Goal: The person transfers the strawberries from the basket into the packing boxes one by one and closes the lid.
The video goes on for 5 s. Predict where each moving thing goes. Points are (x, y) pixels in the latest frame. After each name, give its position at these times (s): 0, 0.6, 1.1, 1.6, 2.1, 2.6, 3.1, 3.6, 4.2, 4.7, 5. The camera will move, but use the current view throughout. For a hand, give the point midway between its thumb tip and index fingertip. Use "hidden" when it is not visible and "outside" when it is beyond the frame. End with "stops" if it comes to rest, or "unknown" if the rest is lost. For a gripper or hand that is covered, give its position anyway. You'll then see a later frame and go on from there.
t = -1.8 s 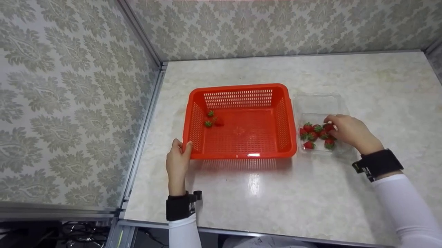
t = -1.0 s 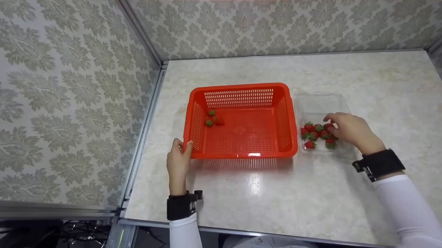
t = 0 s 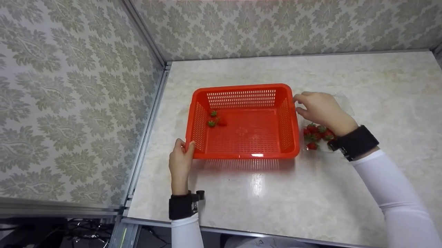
red strawberry: (222, 123) (222, 123) (222, 123) (222, 123) (222, 123) (220, 121) (219, 120) (220, 120) (238, 115) (248, 114) (253, 113)
right hand: (291, 105) (247, 110) (229, 121) (220, 122) (218, 122) (216, 122) (214, 122) (217, 122) (234, 116) (243, 117) (248, 117)

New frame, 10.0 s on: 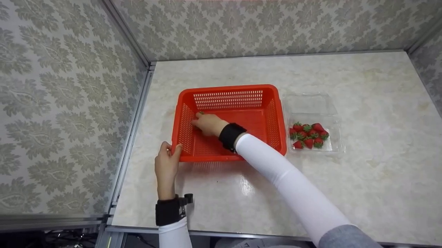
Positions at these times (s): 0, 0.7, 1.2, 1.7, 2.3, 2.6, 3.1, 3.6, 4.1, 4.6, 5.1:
red strawberry: (198, 126) (199, 125) (215, 118) (242, 106) (305, 105) (325, 114) (328, 122) (329, 127) (328, 129) hidden hidden
right hand: (194, 126) (195, 126) (209, 119) (236, 109) (298, 107) (316, 117) (320, 124) (322, 125) (321, 124) (307, 114) (263, 101)

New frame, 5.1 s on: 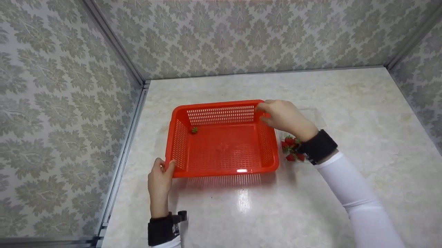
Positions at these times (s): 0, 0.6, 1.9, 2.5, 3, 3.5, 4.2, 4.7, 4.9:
red strawberry: (194, 130) (194, 130) (191, 129) (194, 128) (206, 125) (242, 119) (314, 127) (321, 147) (323, 150)
right hand: (254, 115) (210, 121) (187, 130) (191, 131) (201, 127) (235, 123) (306, 129) (314, 148) (316, 151)

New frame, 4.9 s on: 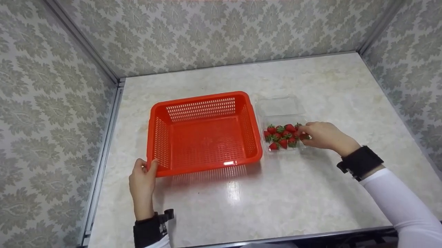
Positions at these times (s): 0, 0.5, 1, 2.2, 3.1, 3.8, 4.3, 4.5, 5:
clear plastic clamshell box: (283, 125) (283, 125) (283, 125) (283, 125) (287, 126) (286, 126) (288, 121) (291, 121) (294, 120)
left hand: (150, 162) (149, 162) (150, 161) (250, 92) (267, 91) (263, 92) (269, 86) stops
right hand: (297, 138) (296, 142) (295, 143) (303, 111) (295, 96) (297, 102) (305, 97) (311, 97) (321, 92)

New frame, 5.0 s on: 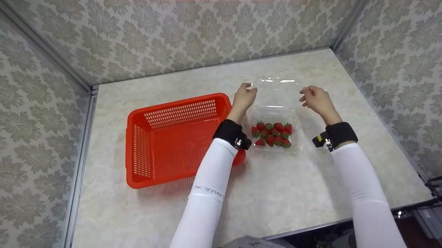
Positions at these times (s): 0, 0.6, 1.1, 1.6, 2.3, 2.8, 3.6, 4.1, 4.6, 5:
clear plastic clamshell box: (274, 118) (276, 123) (276, 130) stops
left hand: (249, 85) (252, 89) (255, 103) (257, 121) (257, 125) (254, 125) (250, 127) stops
right hand: (298, 90) (303, 94) (305, 108) (300, 126) (296, 134) (296, 136) (299, 137) (299, 138) (301, 128) (296, 127)

